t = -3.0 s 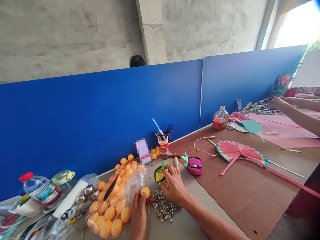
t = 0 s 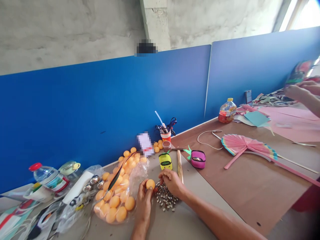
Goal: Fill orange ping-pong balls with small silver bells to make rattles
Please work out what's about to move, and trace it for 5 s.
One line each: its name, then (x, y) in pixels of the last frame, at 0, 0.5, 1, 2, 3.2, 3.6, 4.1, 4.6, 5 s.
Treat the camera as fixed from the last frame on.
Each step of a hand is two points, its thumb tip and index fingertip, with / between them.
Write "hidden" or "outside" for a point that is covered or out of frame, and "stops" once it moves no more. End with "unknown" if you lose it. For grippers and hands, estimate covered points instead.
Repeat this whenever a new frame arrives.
right hand: (164, 177)/(159, 179) (161, 176)/(159, 175) (160, 180)/(158, 179) (158, 182)/(157, 181) (156, 183)/(157, 182) (155, 182)/(157, 183) (156, 184)/(157, 184) stops

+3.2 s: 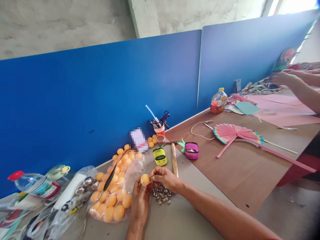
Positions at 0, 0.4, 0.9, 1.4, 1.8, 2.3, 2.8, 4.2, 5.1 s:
right hand: (150, 179)/(152, 178) (150, 178)/(152, 179) (151, 180)/(152, 180) (151, 181)/(152, 180) (151, 182)/(152, 181) (152, 182)/(153, 180) (160, 178)/(158, 179) (152, 179)/(154, 177) (151, 183)/(151, 182)

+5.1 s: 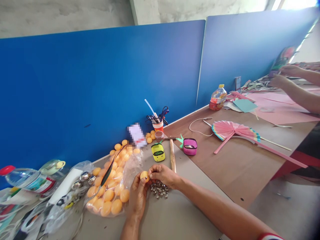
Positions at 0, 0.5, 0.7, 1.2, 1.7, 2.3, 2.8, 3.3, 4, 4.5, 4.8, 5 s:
left hand: (145, 177)/(147, 173) (146, 177)/(147, 173) (146, 178)/(146, 174) (147, 178)/(144, 175) (147, 178)/(146, 175) (143, 177)/(141, 168) (145, 177)/(141, 168) (145, 177)/(142, 169) (148, 178)/(146, 172) stops
right hand: (148, 178)/(149, 177) (149, 178)/(149, 177) (148, 178)/(149, 177) (150, 179)/(149, 177) (149, 177)/(150, 176) (159, 175)/(157, 177) (155, 172)/(153, 173) (151, 172)/(153, 172) (150, 178)/(150, 178) stops

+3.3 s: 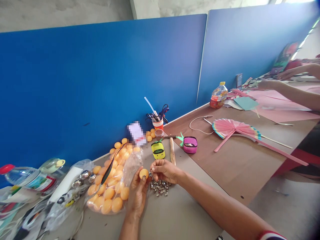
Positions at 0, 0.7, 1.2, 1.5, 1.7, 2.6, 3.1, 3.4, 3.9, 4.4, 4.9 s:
right hand: (151, 170)/(153, 170) (150, 176)/(150, 176) (151, 176)/(151, 177) (152, 177)/(151, 177) (152, 177)/(151, 177) (159, 170)/(155, 170) (157, 173)/(157, 175) (157, 176)/(156, 176) (156, 178)/(154, 176) (153, 180)/(151, 174) (154, 176)/(154, 178)

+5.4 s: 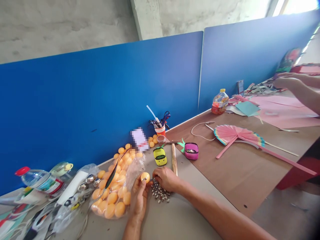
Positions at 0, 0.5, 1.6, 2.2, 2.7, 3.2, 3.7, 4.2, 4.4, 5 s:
right hand: (157, 177)/(153, 179) (157, 180)/(154, 182) (152, 177)/(152, 175) (150, 179)/(151, 178) (150, 180)/(151, 179) (152, 181)/(151, 181) stops

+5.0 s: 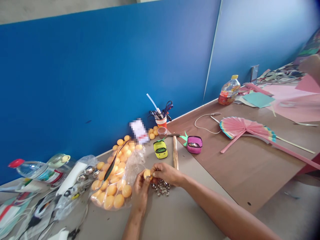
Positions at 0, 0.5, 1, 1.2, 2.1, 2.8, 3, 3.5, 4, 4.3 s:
orange ping-pong ball: (147, 174) (147, 175) (146, 174) (146, 175) (144, 173) (140, 173) (140, 172) (141, 173) (144, 173) (145, 174)
left hand: (148, 176)/(148, 170) (149, 177)/(148, 171) (148, 176)/(147, 171) (149, 176)/(147, 171) (144, 174)/(144, 171) (139, 173)/(140, 171) (139, 174)/(139, 172) (140, 174)/(141, 172) (143, 175)/(143, 171) (145, 175)/(145, 171)
right hand: (153, 176)/(153, 176) (153, 176)/(152, 174) (151, 174)/(151, 175) (151, 173)/(151, 173) (149, 173)/(149, 171) (155, 169)/(152, 171) (156, 175)/(156, 174) (156, 167)/(154, 170) (151, 165)/(154, 166) (152, 171)/(152, 170)

